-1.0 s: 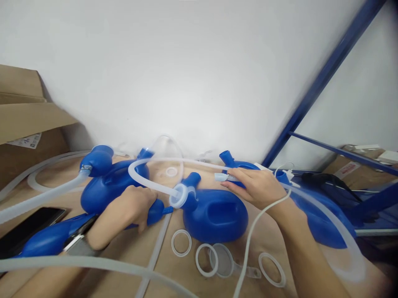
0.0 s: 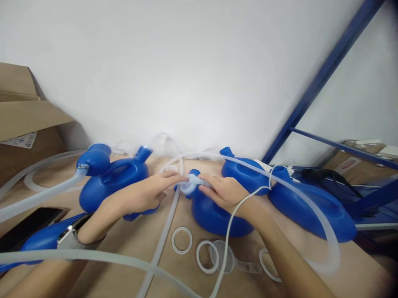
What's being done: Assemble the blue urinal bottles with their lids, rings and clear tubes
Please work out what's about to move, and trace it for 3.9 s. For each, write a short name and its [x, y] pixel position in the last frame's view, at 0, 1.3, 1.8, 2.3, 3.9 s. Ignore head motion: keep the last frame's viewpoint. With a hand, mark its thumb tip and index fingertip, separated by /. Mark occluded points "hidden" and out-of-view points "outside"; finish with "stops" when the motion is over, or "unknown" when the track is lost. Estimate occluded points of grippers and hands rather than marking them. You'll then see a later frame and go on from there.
blue urinal funnel with handle and white rim: [141, 211] [195, 169] [210, 166] [184, 174] [194, 178]
long clear tube with connector: [292, 190] [221, 257] [225, 233] [242, 240] [288, 256]
left hand: [161, 192]/[189, 181] [222, 220]/[246, 224] [194, 175]/[188, 171] [190, 169]/[178, 141] [179, 191]/[156, 186]
right hand: [199, 187]/[195, 178] [221, 160]/[197, 162] [234, 160]/[210, 155] [219, 176]/[203, 168] [246, 178]/[235, 181]

